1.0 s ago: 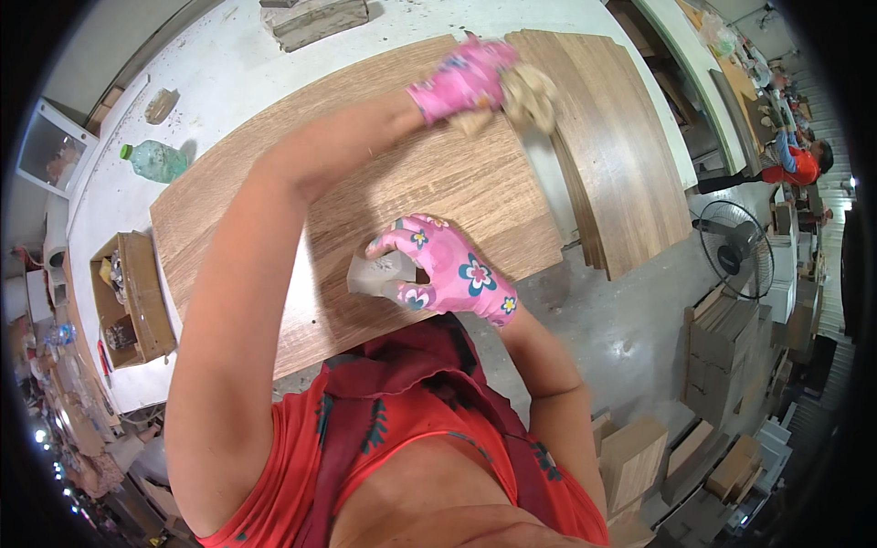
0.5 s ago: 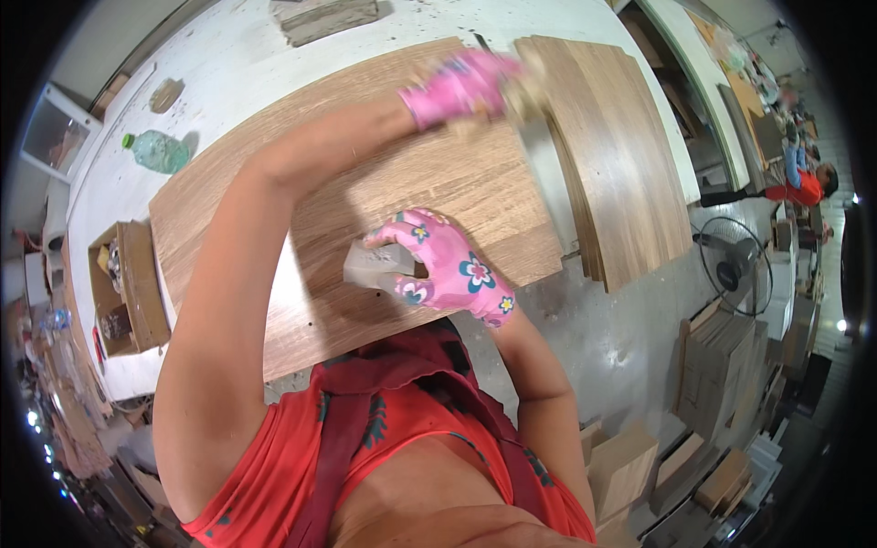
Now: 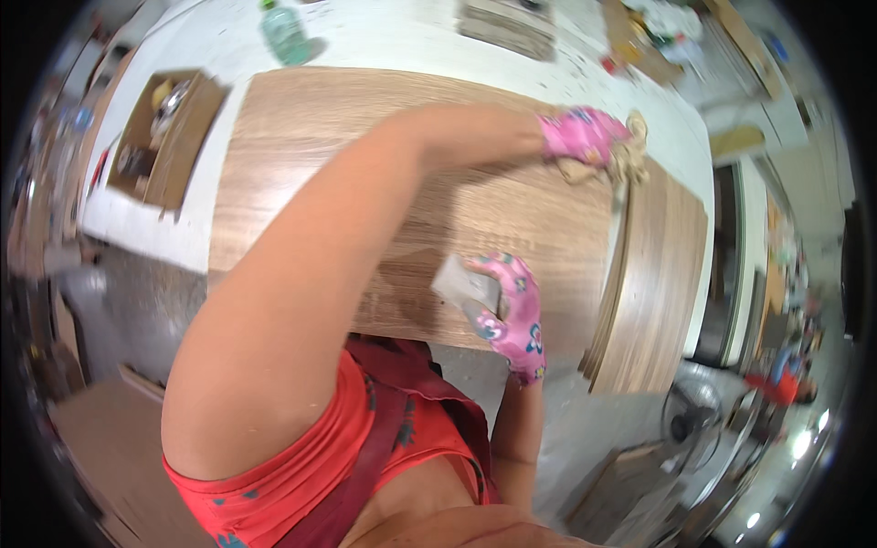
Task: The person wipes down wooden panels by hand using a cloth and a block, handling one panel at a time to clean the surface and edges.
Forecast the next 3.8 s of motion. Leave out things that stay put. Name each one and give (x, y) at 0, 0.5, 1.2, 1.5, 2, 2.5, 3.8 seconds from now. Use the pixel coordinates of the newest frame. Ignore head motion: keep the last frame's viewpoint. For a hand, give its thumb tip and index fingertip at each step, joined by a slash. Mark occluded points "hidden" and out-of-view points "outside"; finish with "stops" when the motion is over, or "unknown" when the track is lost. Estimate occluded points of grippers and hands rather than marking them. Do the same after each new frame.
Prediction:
crumpled beige cloth: (619, 156) (529, 113) (278, 132) (276, 323) (424, 356) (251, 314) (451, 343)
grey sanding block: (465, 289) (480, 280) (501, 269) (507, 268) (510, 262) (596, 257) (623, 305)
large wood-grain panel: (418, 203) (418, 203) (418, 203) (418, 203) (418, 203) (404, 215) (447, 172)
left hand: (607, 173)/(627, 162) (511, 115)/(532, 93) (255, 170)/(254, 124) (255, 338)/(262, 302) (428, 375)/(456, 364) (236, 301)/(244, 273) (436, 336)/(487, 307)
right hand: (467, 305)/(475, 261) (492, 297)/(500, 253) (501, 271)/(511, 237) (512, 272)/(518, 237) (511, 262)/(518, 232) (592, 260)/(604, 241) (624, 321)/(639, 314)

